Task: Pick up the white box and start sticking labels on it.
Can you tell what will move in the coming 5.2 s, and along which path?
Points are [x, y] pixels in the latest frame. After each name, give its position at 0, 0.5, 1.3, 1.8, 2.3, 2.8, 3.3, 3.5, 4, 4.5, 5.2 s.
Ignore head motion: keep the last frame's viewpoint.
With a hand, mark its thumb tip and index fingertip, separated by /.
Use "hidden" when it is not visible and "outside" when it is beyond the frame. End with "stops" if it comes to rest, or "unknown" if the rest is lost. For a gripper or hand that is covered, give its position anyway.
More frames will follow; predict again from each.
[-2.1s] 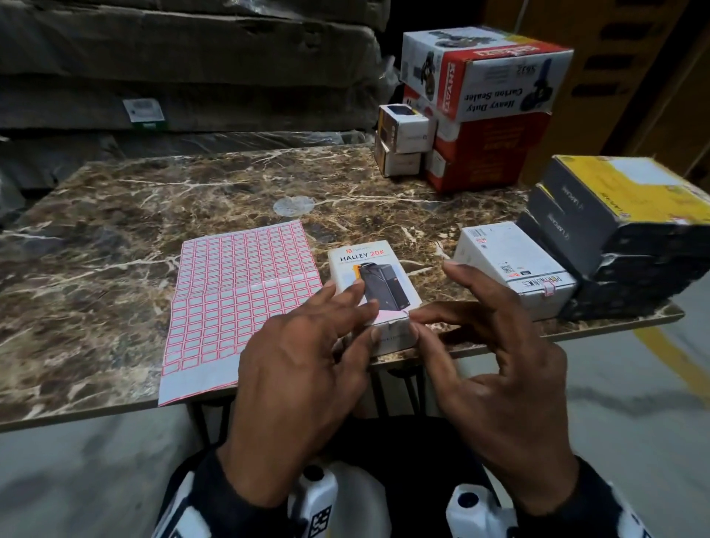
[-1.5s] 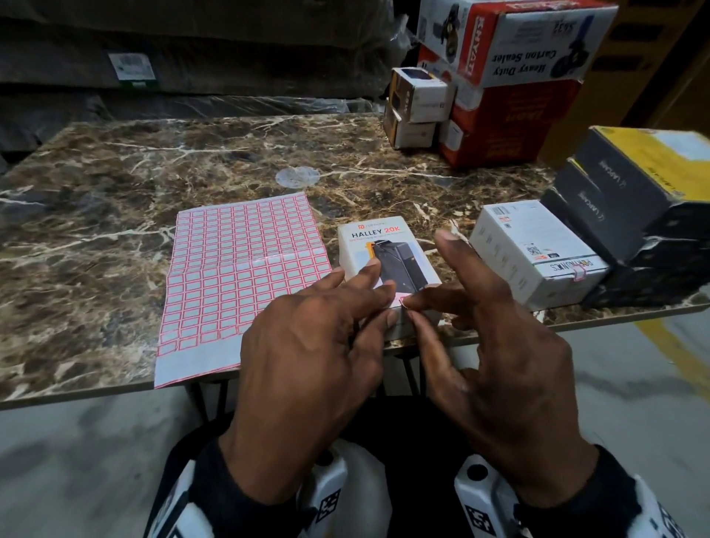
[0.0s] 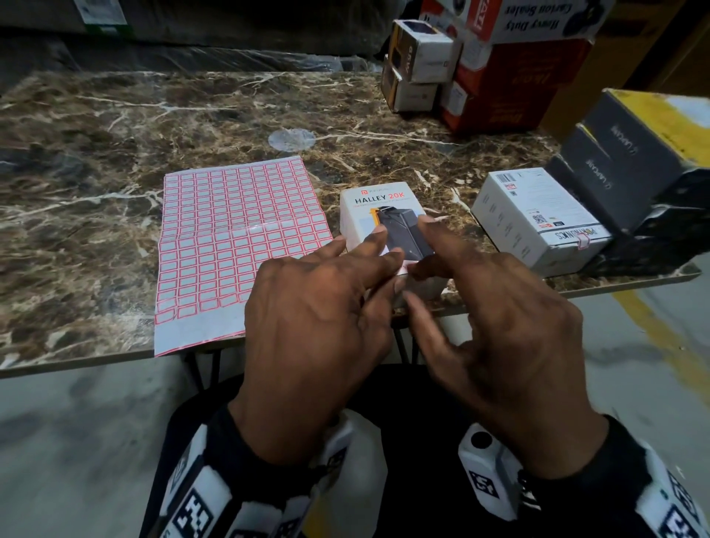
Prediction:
left hand: [400, 285]/[404, 257] [395, 293]/[405, 256] [386, 284]/[407, 252] [380, 284]/[405, 251] [385, 284]/[407, 249] [388, 281]/[408, 253] [387, 281]/[406, 251] [386, 282]/[406, 250] stops
right hand: [419, 291]/[428, 220] [469, 305]/[423, 261] [461, 285]/[427, 260] [421, 247]/[426, 248] [424, 268]/[425, 253] [427, 266]/[426, 253] [419, 282]/[426, 252] [420, 282]/[430, 252] [420, 273]/[430, 252] [416, 277]/[430, 255] [425, 282]/[430, 253]

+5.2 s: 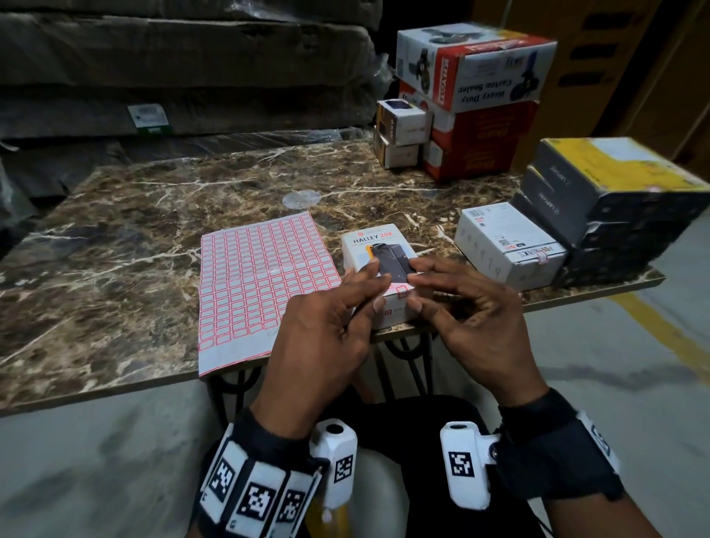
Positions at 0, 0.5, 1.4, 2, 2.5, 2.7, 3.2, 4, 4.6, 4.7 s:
white Halley 20K box: [383, 270] [380, 267] [380, 267] [380, 267] [380, 267] [393, 269] [394, 271] [394, 272] [403, 288] [404, 290]
small red-bordered label: [403, 292] [403, 291] [404, 290] [404, 290] [404, 290] [401, 289] [395, 288] [389, 291] [399, 311] [401, 309]
left hand: [377, 305]/[392, 278] [488, 310]/[483, 247] [531, 293]/[537, 252] [538, 305]/[538, 248] [530, 310]/[541, 224] [436, 293]/[447, 239] [380, 322]/[380, 276] [392, 301]/[366, 255] [399, 355]/[395, 281] [398, 349]/[394, 281]
right hand: [414, 301]/[415, 277] [534, 298]/[558, 254] [522, 324]/[539, 265] [511, 326]/[548, 264] [535, 319]/[532, 289] [499, 308]/[496, 286] [445, 321]/[435, 279] [450, 281]/[426, 236] [439, 303]/[408, 254] [438, 329]/[406, 257]

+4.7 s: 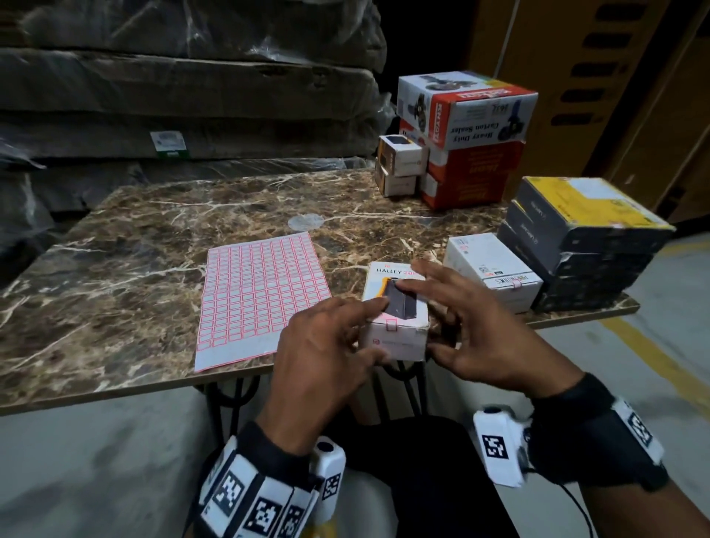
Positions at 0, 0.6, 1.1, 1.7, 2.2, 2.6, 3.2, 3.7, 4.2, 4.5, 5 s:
white Halley 20K box: [396, 310] [408, 307] [393, 301] [396, 308] [397, 287] stops
sheet of red-bordered labels: [262, 296] [262, 296] [262, 296] [262, 296] [268, 293] [267, 317] [268, 333] stops
left hand: [387, 363]/[385, 300] [413, 371]/[381, 275] [392, 334]/[384, 299] [260, 364]/[241, 332] [337, 372]/[324, 327] [292, 388]/[303, 383] [318, 419]/[308, 393] [322, 398]/[320, 391] [326, 398]/[314, 401] [327, 397]/[314, 401] [316, 384]/[311, 387]
right hand: [426, 346]/[397, 279] [423, 266]/[423, 263] [412, 311]/[410, 282] [396, 315]/[405, 288] [397, 318]/[410, 284] [370, 376]/[373, 377] [334, 403]/[343, 370] [330, 403]/[355, 336] [331, 404]/[356, 330] [334, 404]/[355, 329] [341, 398]/[367, 327]

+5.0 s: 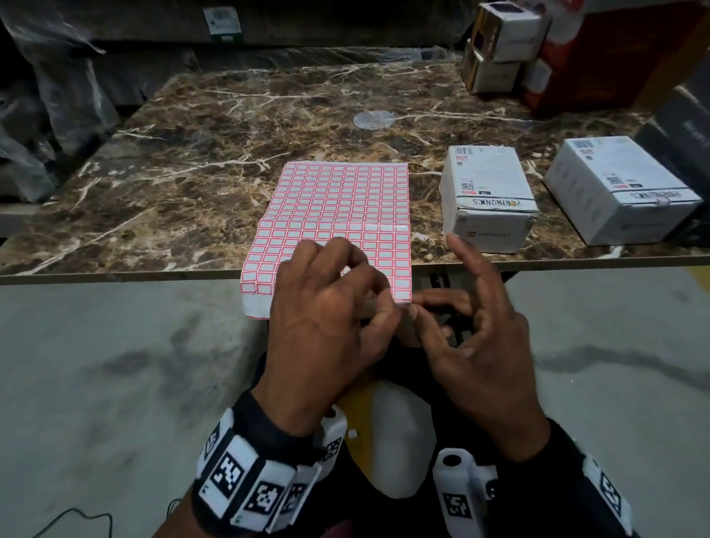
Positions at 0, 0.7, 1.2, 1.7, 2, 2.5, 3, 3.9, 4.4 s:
sheet of red-bordered labels: [335, 235] [335, 234] [339, 230] [333, 213] [330, 210] [331, 216] [306, 198] [308, 203] [311, 204]
small red-bordered label: hidden hidden [373, 259] [369, 224] [382, 230] [348, 204] [349, 199] [350, 191] [349, 188]
small red-bordered label: hidden hidden [373, 281] [378, 242] [391, 247] [407, 247] hidden hidden [371, 233]
left hand: [385, 291]/[378, 293] [402, 304]/[390, 304] [363, 251]/[364, 265] [353, 226]/[360, 238] [363, 230]/[373, 238] [333, 201]/[345, 210] [351, 179]/[356, 189] [346, 179]/[360, 194] [342, 181]/[347, 194]
right hand: [410, 310]/[452, 234] [404, 313]/[451, 232] [413, 298]/[460, 224] [422, 253]/[431, 232] [397, 258]/[416, 215] [414, 255]/[462, 195] [398, 236]/[423, 170] [417, 268]/[366, 168] [388, 249]/[366, 178]

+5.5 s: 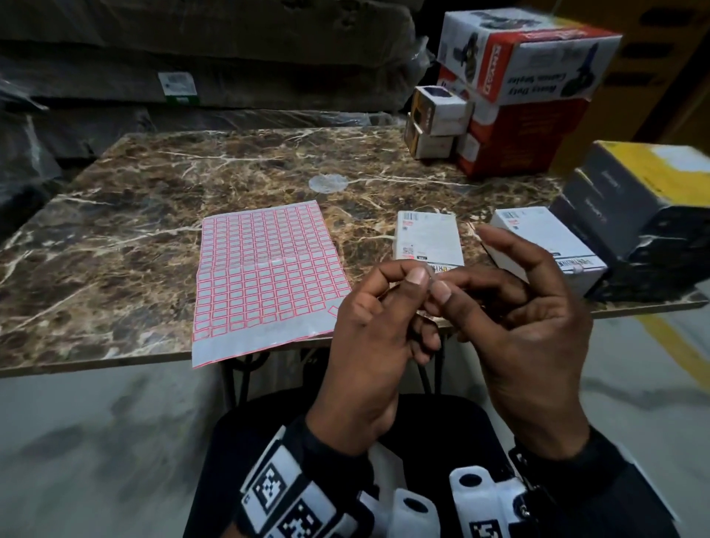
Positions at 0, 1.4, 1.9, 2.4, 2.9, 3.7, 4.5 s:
small red-bordered label: [429, 282] [454, 277] [452, 277] [454, 276] [450, 278] [452, 276] hidden
left hand: [421, 274]/[428, 276] [442, 290]/[430, 275] [441, 292]/[430, 278] [450, 289]/[423, 283] [445, 297]/[420, 292] [443, 302]/[428, 273] [440, 306]/[431, 277]
right hand: [442, 287]/[486, 227] [465, 277]/[527, 219] [466, 290]/[483, 231] [464, 286]/[497, 223] [462, 291]/[492, 214] [477, 316]/[483, 222] [469, 281]/[468, 244]

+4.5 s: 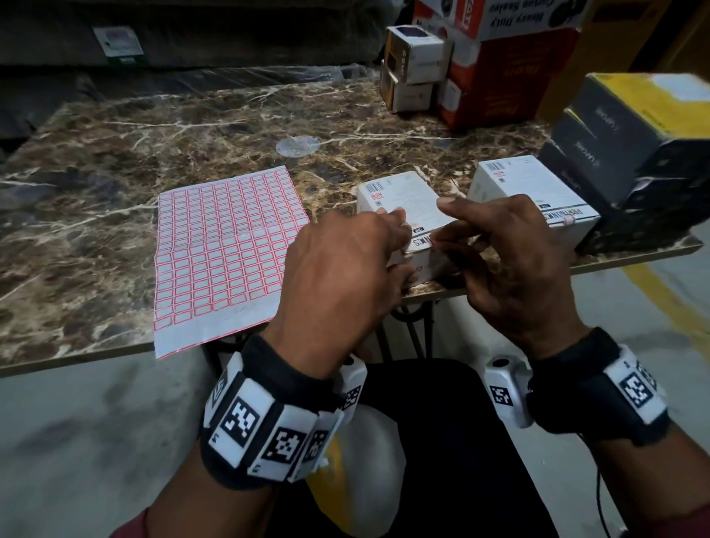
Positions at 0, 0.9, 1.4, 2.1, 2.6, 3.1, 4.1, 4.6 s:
sheet of red-bordered labels: [231, 256] [231, 256] [231, 256] [234, 252] [236, 260] [233, 260] [241, 261] [245, 253]
small red-bordered label: hidden [432, 240] [436, 233] [442, 222] [442, 222] [442, 222] [442, 222] hidden
small red-bordered label: hidden hidden hidden [306, 290] [308, 299] [313, 295] [469, 203] [458, 205]
left hand: [421, 271]/[411, 241] [417, 271]/[408, 227] [412, 277]/[402, 210] [305, 348]/[290, 316] [308, 366]/[287, 332] [321, 364]/[298, 325] [332, 350]/[311, 313] [319, 330]/[301, 306]
right hand: [452, 241]/[449, 200] [437, 245]/[436, 224] [427, 259]/[430, 234] [336, 303]/[330, 280] [315, 319]/[299, 276] [318, 305]/[298, 255] [487, 199]/[500, 160] [464, 204]/[483, 155]

